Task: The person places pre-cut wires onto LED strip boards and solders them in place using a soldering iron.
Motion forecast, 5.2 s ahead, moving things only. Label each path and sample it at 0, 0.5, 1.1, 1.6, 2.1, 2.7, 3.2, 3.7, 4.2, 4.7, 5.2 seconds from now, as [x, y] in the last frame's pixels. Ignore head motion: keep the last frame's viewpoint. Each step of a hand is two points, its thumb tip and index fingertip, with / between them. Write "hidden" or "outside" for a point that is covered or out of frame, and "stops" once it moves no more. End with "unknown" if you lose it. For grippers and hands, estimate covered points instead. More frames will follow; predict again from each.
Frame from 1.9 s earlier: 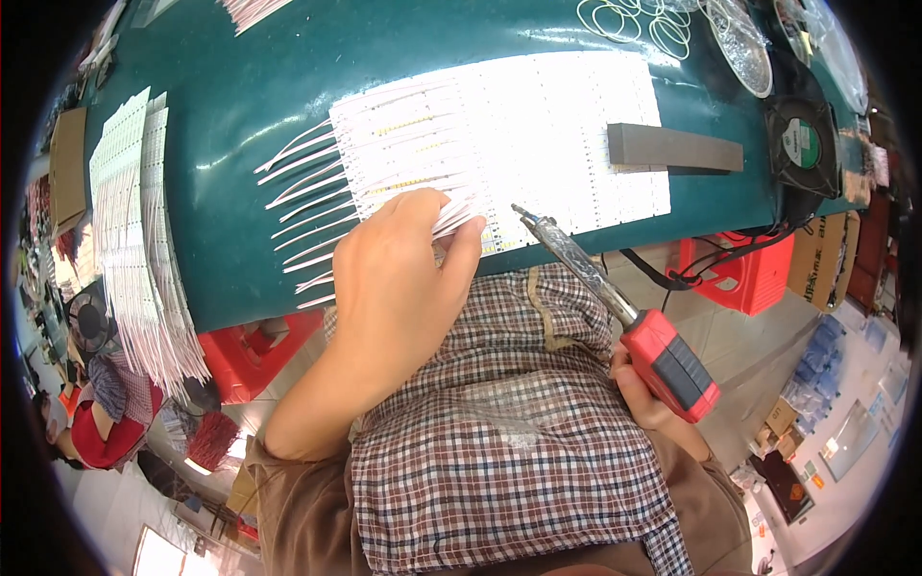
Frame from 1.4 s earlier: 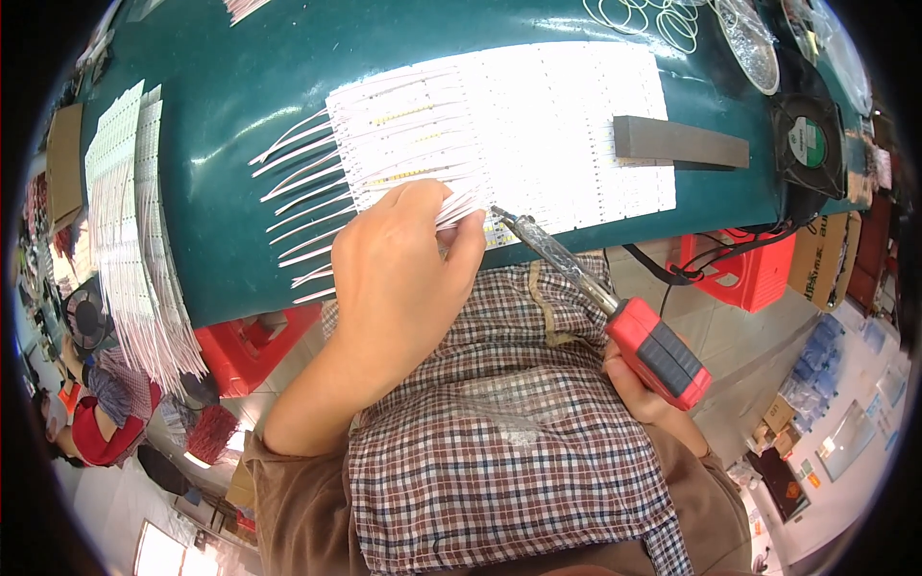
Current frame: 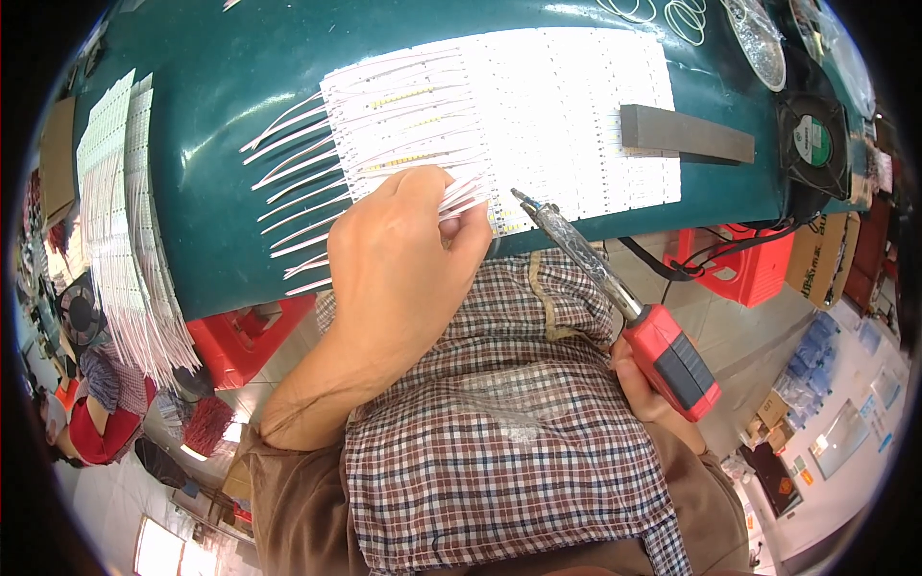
red soldering iron: [647, 325] [653, 324] [631, 328] [626, 325] [632, 329] [626, 329] [645, 328] [650, 330] [648, 333] [646, 334] [631, 335]
handful of pink-white wires: [458, 199] [337, 137] [458, 209] [465, 210] [464, 210] [469, 211] [465, 208] [441, 225] [451, 220] [447, 217] [463, 220]
left hand: [472, 211]/[444, 206] [374, 137]/[387, 147] [477, 217]/[446, 224] [478, 217]/[447, 226] [475, 219]/[445, 225] [473, 225]/[448, 225] [477, 214]/[452, 215] [448, 213]/[436, 216] [464, 224]/[450, 227] [472, 227]/[443, 228] [472, 224]/[445, 226]

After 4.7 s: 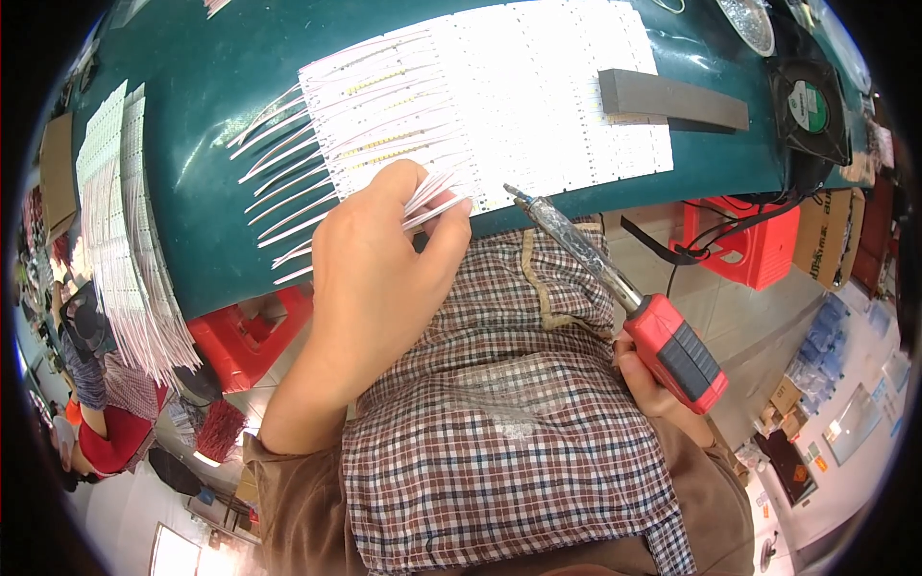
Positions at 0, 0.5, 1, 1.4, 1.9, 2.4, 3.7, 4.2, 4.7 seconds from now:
red soldering iron: [650, 315] [633, 316] [629, 313] [632, 317] [626, 316] [667, 308] [672, 227] stops
handful of pink-white wires: [431, 199] [447, 201] [448, 203] [449, 201] [452, 204] [449, 192] [484, 40] stops
left hand: [457, 207]/[427, 210] [457, 205]/[430, 208] [459, 209]/[431, 209] [458, 208]/[432, 207] [464, 209]/[430, 216] [463, 205]/[433, 202] [509, 51]/[473, 66] [507, 48]/[475, 63] [509, 52]/[472, 59]
right hand: [609, 366]/[619, 338] [603, 359]/[614, 330] [599, 359]/[613, 336] [605, 358]/[617, 332] [603, 357]/[616, 336] [621, 349]/[629, 330] [628, 286]/[636, 256] stops

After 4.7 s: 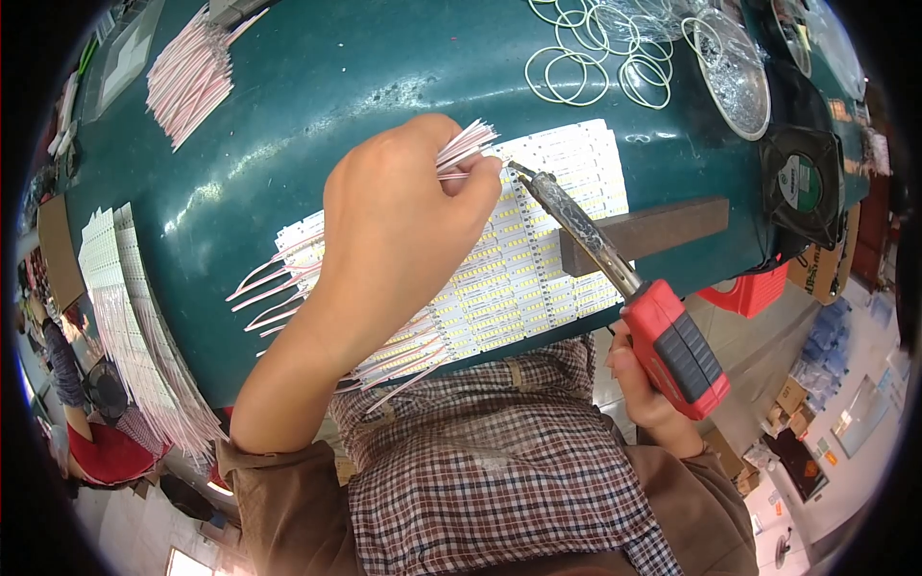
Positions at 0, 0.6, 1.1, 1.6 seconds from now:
red soldering iron: [648, 304] [712, 301] [670, 196] [700, 153]
handful of pink-white wires: [462, 147] [468, 135] [409, 162] hidden
white LED strip panel: [471, 258] [471, 258] [471, 258] [447, 229]
dark gray weight bar: [648, 235] [648, 235] [648, 235] [660, 213]
left hand: [487, 165]/[453, 170] [489, 160]/[461, 163] [406, 194]/[407, 182] [455, 299]/[492, 249]
right hand: [601, 356]/[611, 330] [646, 345]/[651, 317] [658, 243]/[682, 204] [664, 219]/[683, 177]

